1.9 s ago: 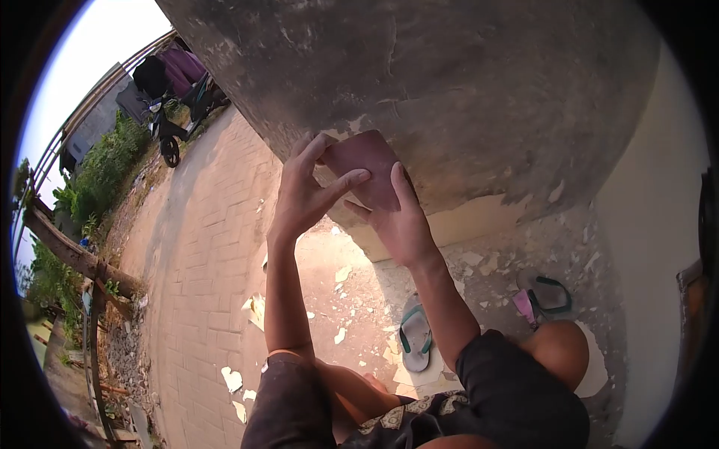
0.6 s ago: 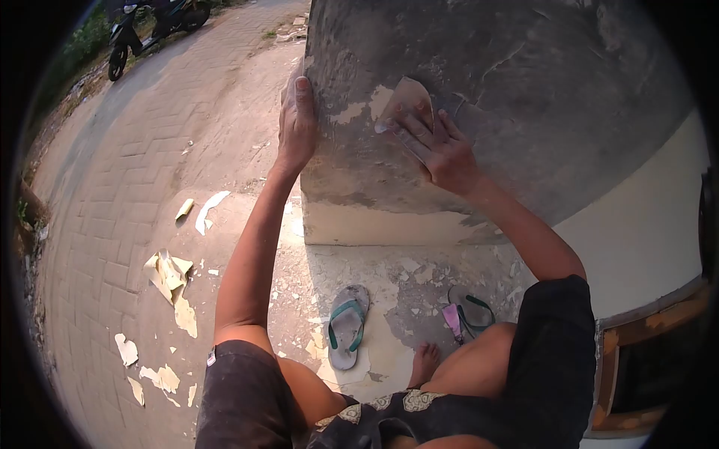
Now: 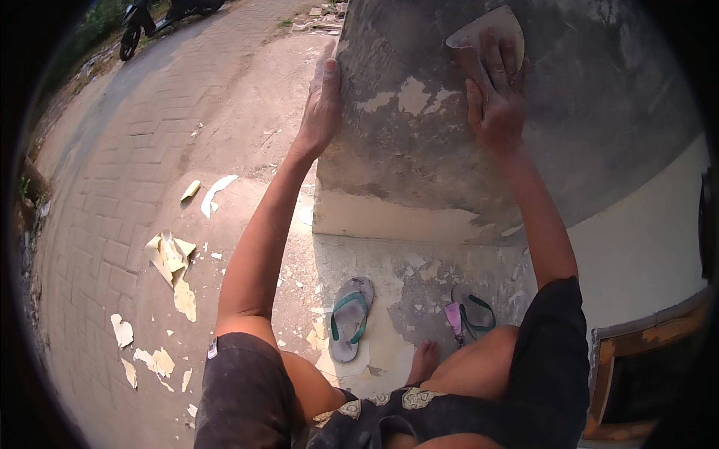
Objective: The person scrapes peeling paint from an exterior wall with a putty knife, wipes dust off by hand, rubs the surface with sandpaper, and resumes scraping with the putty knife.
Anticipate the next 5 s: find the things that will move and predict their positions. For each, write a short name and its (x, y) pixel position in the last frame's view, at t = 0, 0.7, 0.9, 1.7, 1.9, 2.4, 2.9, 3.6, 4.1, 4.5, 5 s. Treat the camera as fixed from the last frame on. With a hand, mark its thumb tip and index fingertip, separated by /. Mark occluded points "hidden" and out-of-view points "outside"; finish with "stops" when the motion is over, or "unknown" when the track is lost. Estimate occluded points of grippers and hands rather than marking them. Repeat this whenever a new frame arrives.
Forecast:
reddish-brown sandpaper sheet: (488, 43) (476, 38) (362, 121) (352, 154) (430, 46) (364, 109) (377, 125) (379, 129) (382, 294) (583, 137) (466, 152)
left hand: (331, 62)/(330, 50) (325, 60)/(346, 68) (311, 54)/(350, 60) (297, 62)/(344, 64) (298, 64)/(345, 66) (304, 61)/(348, 63) (310, 62)/(346, 62) (320, 54)/(332, 57) (418, 155)/(431, 125) (382, 102)/(382, 64) (363, 78)/(331, 34)
right hand: (442, 102)/(429, 73) (435, 92)/(422, 63) (372, 153)/(349, 131) (377, 157)/(348, 140) (397, 112)/(381, 80) (387, 126)/(366, 101) (401, 141)/(380, 121) (387, 164)/(371, 136) (388, 307)/(375, 290) (555, 129)/(563, 107) (400, 146)/(445, 121)

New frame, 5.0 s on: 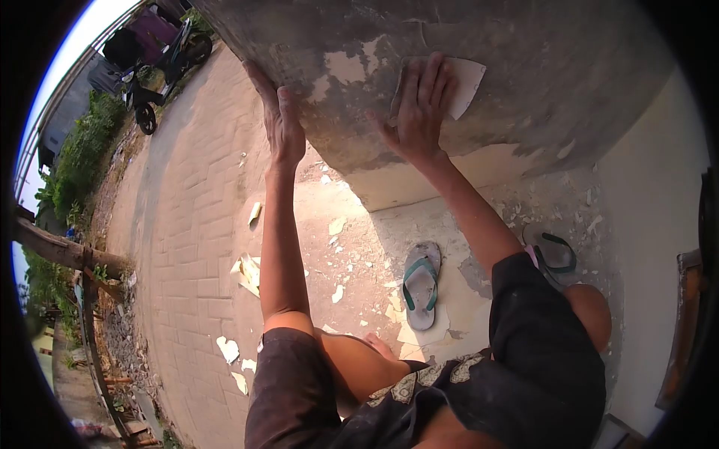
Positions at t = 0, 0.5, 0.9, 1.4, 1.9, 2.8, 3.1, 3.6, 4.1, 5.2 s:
reddish-brown sandpaper sheet: (440, 88) (436, 89) (476, 64) (444, 40) (315, 216) (420, 230) (405, 242) (388, 193) (380, 240) (376, 226)
putty knife with pink blade: (530, 255) (530, 255) (530, 255) (530, 255) (530, 255) (530, 255) (533, 270) (525, 237) (351, 125) (366, 139)
left hand: (284, 84)/(247, 63) (286, 90)/(247, 70) (284, 90)/(242, 71) (272, 100)/(244, 72) (194, 106)/(192, 81) (419, 236)/(421, 222) (410, 235)/(411, 222) (390, 195)/(389, 188) (388, 193)/(400, 190) (370, 191)/(376, 196)
right hand: (368, 116)/(400, 69) (365, 118)/(398, 71) (381, 78)/(437, 34) (354, 68)/(393, 20) (330, 221)/(331, 204) (550, 242)/(562, 250) (533, 284)/(543, 271) (520, 251)/(523, 250) (326, 93)/(318, 125) (353, 115)/(340, 145)

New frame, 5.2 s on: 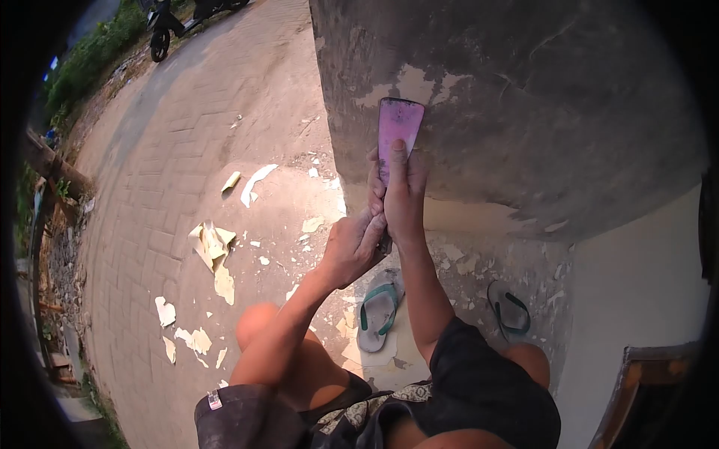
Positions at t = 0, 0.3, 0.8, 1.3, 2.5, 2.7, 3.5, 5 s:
reddish-brown sandpaper sheet: (375, 254) (373, 261) (370, 280) (376, 282) (387, 282) (387, 279) (395, 267) (400, 263)
putty knife with pink blade: (394, 163) (395, 168) (396, 170) (397, 169) (396, 171) (394, 170) (400, 159) (406, 153)
left hand: (382, 218)/(383, 222) (380, 222)/(380, 231) (380, 221)/(383, 238) (384, 220)/(385, 236) (395, 227)/(395, 241) (394, 224)/(392, 238) (396, 222)/(397, 236) (401, 217)/(404, 233)

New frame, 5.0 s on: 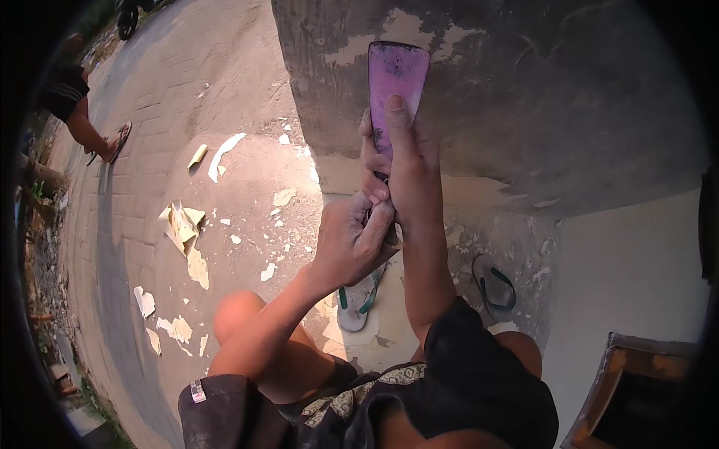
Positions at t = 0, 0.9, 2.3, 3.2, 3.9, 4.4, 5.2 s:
reddish-brown sandpaper sheet: (382, 256) (382, 265) (384, 274) (386, 268) (384, 273) (382, 275) (382, 281)

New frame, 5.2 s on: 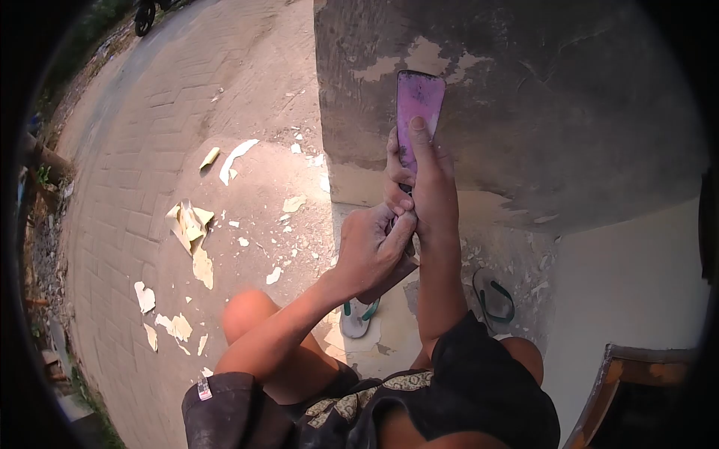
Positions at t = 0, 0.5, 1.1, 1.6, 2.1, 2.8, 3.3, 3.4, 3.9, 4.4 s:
reddish-brown sandpaper sheet: (393, 281) (396, 278) (398, 273) (398, 276) (399, 277) (405, 258) (391, 256) (383, 253) (377, 288) (383, 288)
putty knife with pink blade: (415, 146) (416, 144) (418, 131) (419, 134) (419, 139) (419, 138) (409, 155) (413, 159) (428, 170) (419, 158)
left hand: (404, 209)/(403, 229) (405, 207)/(404, 228) (408, 207)/(409, 226) (411, 201)/(411, 224) (409, 209)/(409, 228) (415, 209)/(412, 223) (399, 214)/(394, 229) (397, 210)/(389, 226) (413, 226)/(413, 231) (410, 230)/(402, 206)
right hand: (423, 107)/(392, 142) (425, 106)/(392, 140) (424, 103)/(395, 136) (427, 104)/(394, 139) (428, 108)/(397, 145) (429, 106)/(399, 140) (414, 134)/(389, 155) (411, 147)/(397, 145) (443, 141)/(427, 126) (433, 133)/(423, 123)

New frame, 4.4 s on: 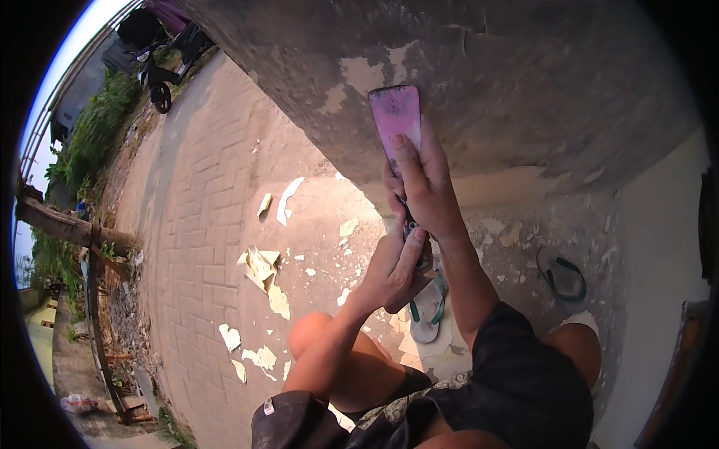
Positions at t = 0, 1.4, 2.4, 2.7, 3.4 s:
putty knife with pink blade: (404, 163) (406, 154) (403, 158) (400, 146) (403, 153)
left hand: (420, 232)/(416, 210) (420, 218)/(422, 205) (418, 225)/(421, 219) (416, 218)/(420, 210) (417, 217)/(421, 217)
right hand: (398, 137)/(391, 130) (395, 125)/(388, 125) (391, 128)/(385, 130) (389, 116)/(383, 122) (393, 125)/(388, 132)

